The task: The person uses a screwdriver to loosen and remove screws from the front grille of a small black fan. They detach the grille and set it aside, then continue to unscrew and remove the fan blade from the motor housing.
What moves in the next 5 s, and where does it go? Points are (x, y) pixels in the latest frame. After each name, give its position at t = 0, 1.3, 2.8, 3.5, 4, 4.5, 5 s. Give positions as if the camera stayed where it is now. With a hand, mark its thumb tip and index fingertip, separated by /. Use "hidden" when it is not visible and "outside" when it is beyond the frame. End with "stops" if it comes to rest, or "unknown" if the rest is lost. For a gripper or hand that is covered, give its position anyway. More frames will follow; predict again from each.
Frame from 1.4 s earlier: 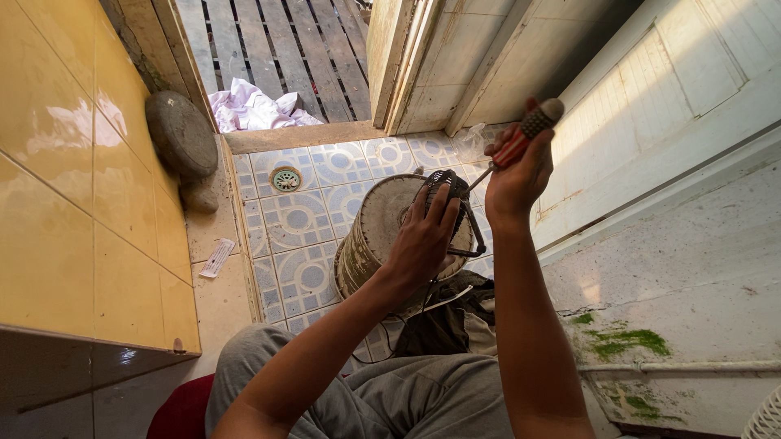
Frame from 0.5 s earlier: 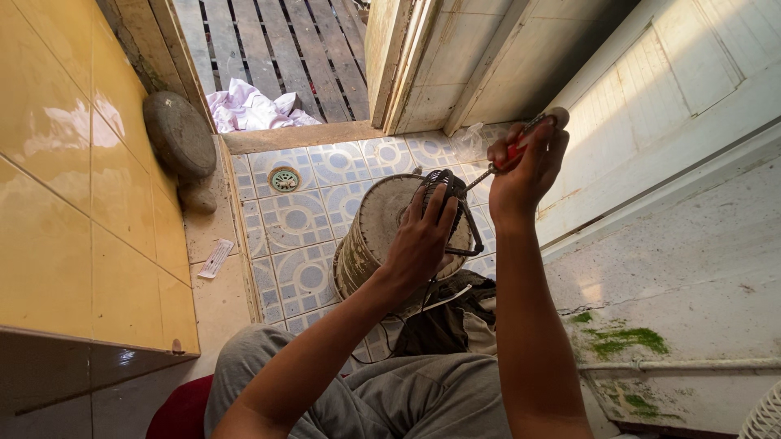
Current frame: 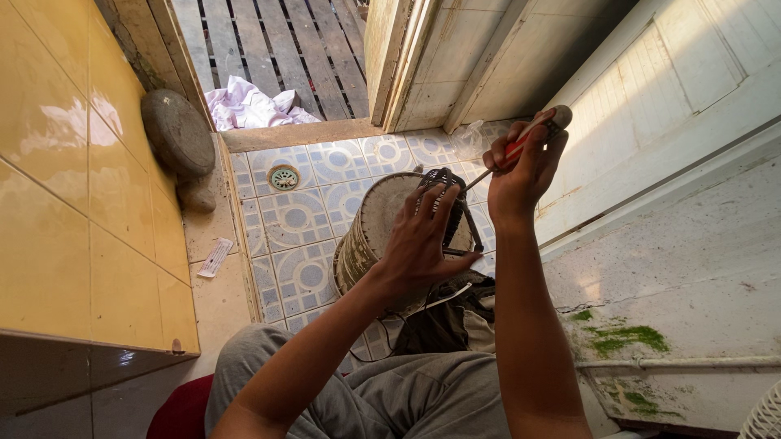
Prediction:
red and black screwdriver: (517, 146) (495, 161) (511, 158) (512, 153) (505, 157) (535, 164) (480, 195)
small black fan: (441, 201) (435, 214) stops
left hand: (472, 257)/(450, 193) (452, 196)/(451, 189) stops
right hand: (543, 134)/(536, 121) (496, 153)/(541, 131) (571, 146)/(553, 109) (565, 136)/(542, 107) (509, 136)/(532, 113) (520, 157)/(549, 142) (449, 206)/(460, 195)

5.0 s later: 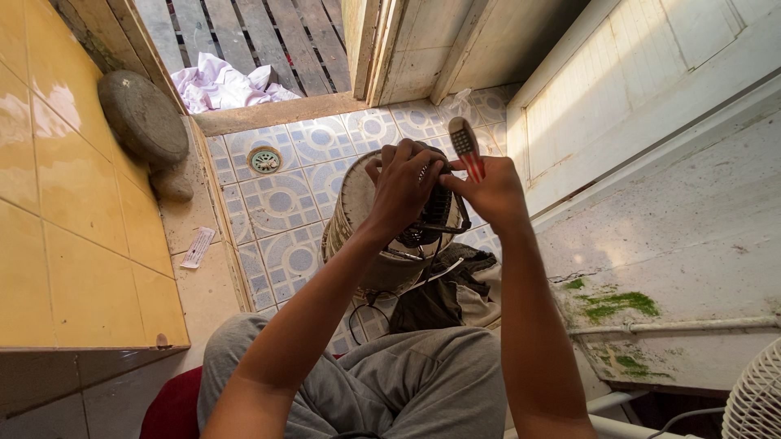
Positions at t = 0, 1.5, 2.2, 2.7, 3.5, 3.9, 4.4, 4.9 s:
red and black screwdriver: (473, 167) (472, 169) (458, 174) (464, 175) (467, 172) (452, 176) (442, 171) (466, 174)
small black fan: (430, 194) (416, 191) (400, 179) (382, 166) (369, 169) (370, 170) (365, 171) (364, 167)
bent metal fan stand: (460, 229) (449, 232) (439, 234) (434, 236) (432, 234) (413, 242) (414, 241) (440, 250)
left hand: (441, 167)/(442, 163) (436, 188)/(427, 163) (420, 191)/(387, 132) (392, 170)/(353, 117) (333, 169)/(340, 153) (335, 171)/(355, 165) (332, 175)/(345, 166) (339, 177)/(313, 150)
right hand: (442, 181)/(452, 168) (449, 170)/(456, 178) (444, 170)/(442, 176) (447, 172)/(447, 179) (447, 169)/(447, 170) (429, 179)/(438, 181) (427, 177)/(425, 180) (449, 183)/(448, 189)

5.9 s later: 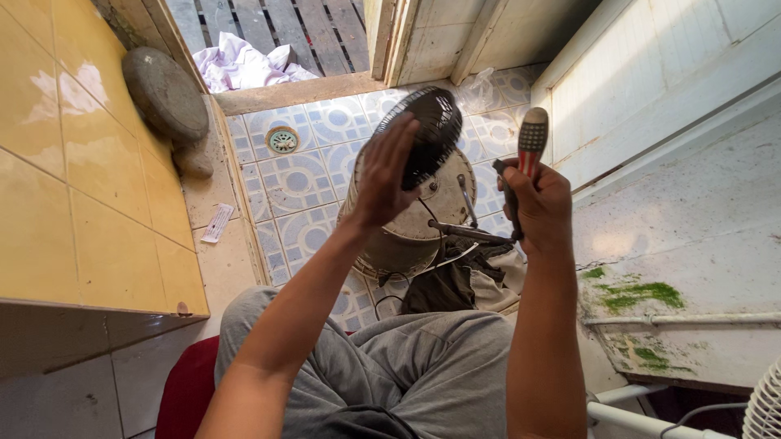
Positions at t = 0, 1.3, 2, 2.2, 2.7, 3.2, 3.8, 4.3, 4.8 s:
red and black screwdriver: (527, 165) (556, 185) (553, 191) (558, 196) (544, 203) (508, 218) (425, 220) (405, 224) (417, 229)
small black fan: (419, 138) (398, 129) (398, 129) (396, 123) (403, 124) (411, 126) (404, 139) (406, 146) (393, 142)
bent metal fan stand: (470, 234) (479, 247) (478, 253) (475, 254) (469, 257) (443, 247) (459, 182) (458, 161) (434, 168)
left hand: (422, 181)/(413, 123) (406, 173)/(363, 122) (402, 159)/(361, 117) (388, 145)/(366, 120) (410, 165)/(368, 111) (417, 171)/(372, 117) (389, 154)/(375, 145) (381, 152)/(381, 151) (369, 156)/(367, 146)
right hand: (508, 171)/(503, 169) (535, 190)/(533, 183) (531, 197)/(528, 189) (537, 200)/(536, 190) (519, 206)/(518, 198) (485, 215)/(488, 205) (408, 224)/(424, 205) (393, 222)/(404, 200) (411, 222)/(416, 206)

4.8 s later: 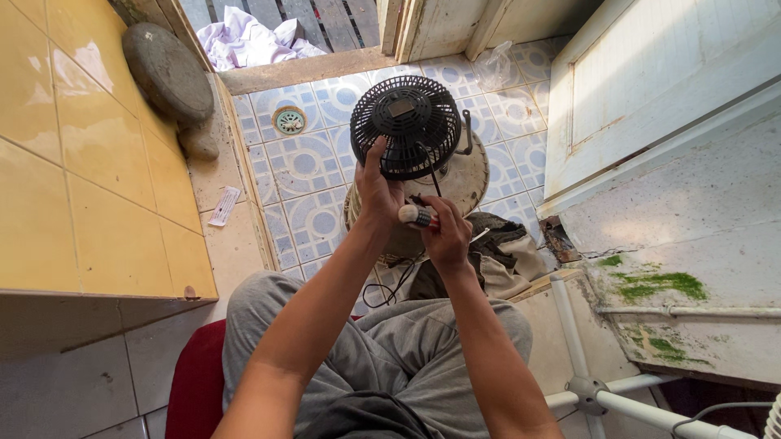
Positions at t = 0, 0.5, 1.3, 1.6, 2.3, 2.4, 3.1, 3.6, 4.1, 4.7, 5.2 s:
red and black screwdriver: (428, 219) (463, 241) (514, 168) (511, 199) (496, 209) (494, 211) (480, 221) (482, 219) (480, 220) (489, 216) (490, 213)
small black fan: (405, 127) (409, 128) (464, 130) (504, 127) (507, 145) (503, 146) (498, 149) (498, 155) (493, 157) (492, 153) (490, 152)
bent metal fan stand: (449, 156) (423, 144) stops
small dark fastener: hidden hidden hidden (419, 200) (417, 196) (417, 197) (414, 198) (415, 197) (415, 197) (371, 138) (372, 141)
left hand: (380, 142)/(378, 131) (386, 145)/(381, 134) (435, 151)/(425, 121) (391, 149)/(407, 135) (418, 203)/(415, 194) (417, 202)/(415, 195) (420, 204)/(415, 192) (423, 201)/(414, 195) (419, 205)/(414, 191) (377, 144)/(372, 133) (378, 150)/(368, 125)
right hand: (422, 212)/(428, 195) (453, 217)/(458, 214) (510, 153)/(489, 160) (547, 160)/(511, 167) (541, 185)/(507, 193) (536, 185)/(503, 193) (527, 189)/(493, 197) (524, 196)/(488, 196) (518, 199)/(483, 203) (518, 195)/(483, 204) (520, 192)/(487, 205)

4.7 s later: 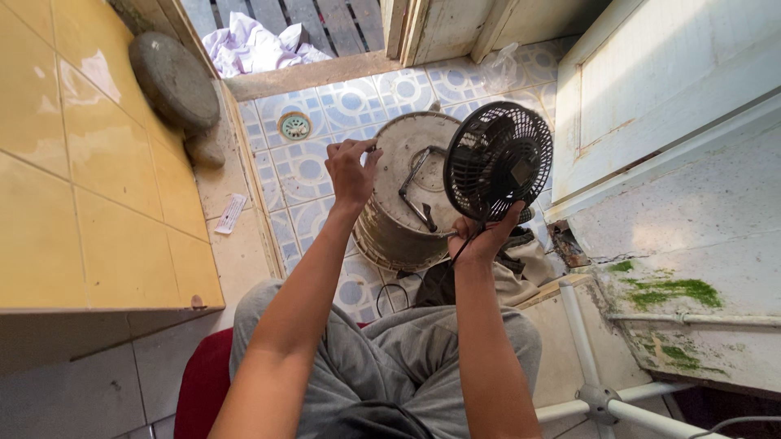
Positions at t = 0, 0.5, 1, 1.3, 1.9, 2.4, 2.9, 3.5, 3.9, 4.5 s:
red and black screwdriver: (494, 224) (496, 221) (501, 220) (498, 221) (496, 222) (498, 214) (516, 218) (514, 221) stops
small black fan: (498, 161) (496, 159) (536, 159) (534, 162) (513, 161) (500, 153) (527, 156) (518, 158) (509, 157) (508, 159)
left hand: (381, 151)/(375, 140) (382, 157)/(372, 132) (387, 169)/(381, 165) (382, 165)/(372, 159) (410, 152)/(406, 157) (385, 163)/(382, 162) (421, 163)/(416, 152) (428, 172)/(428, 171) (381, 172)/(376, 166) (373, 179)/(369, 173)
right hand: (524, 203)/(489, 212) (526, 200)/(492, 213) (556, 205)/(518, 205) (554, 208)/(517, 203) (537, 204)/(505, 201) (529, 193)/(497, 197) (550, 201)/(515, 198) (543, 202)/(513, 199) (537, 201)/(502, 200) (534, 202)/(503, 203)

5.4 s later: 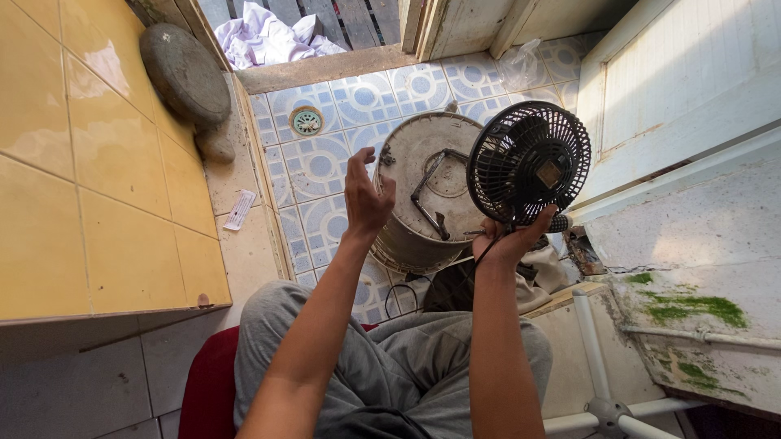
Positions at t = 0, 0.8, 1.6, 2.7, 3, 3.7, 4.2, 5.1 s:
red and black screwdriver: (525, 227) (538, 231) (507, 215) (450, 212) (346, 183) (355, 186) (345, 199) (452, 229)
small black fan: (528, 162) (544, 163) (465, 164) (462, 156) stops
bent metal fan stand: (444, 154) (439, 128) (329, 135) (305, 126) (320, 123) (326, 147) (327, 163) (327, 163)
left hand: (383, 174)/(372, 153) (443, 199)/(444, 207) (344, 201)/(355, 218) (324, 190)/(331, 211) (316, 162)/(321, 181) (328, 178)/(329, 185) (325, 178)/(324, 164) (443, 246)/(453, 247)
right hand: (556, 208)/(524, 205) (572, 213)/(535, 207) (500, 190)/(488, 191) (417, 215)/(413, 215) (331, 180)/(329, 173) (348, 191)/(345, 182) (345, 209)/(345, 187) (459, 238)/(444, 224)

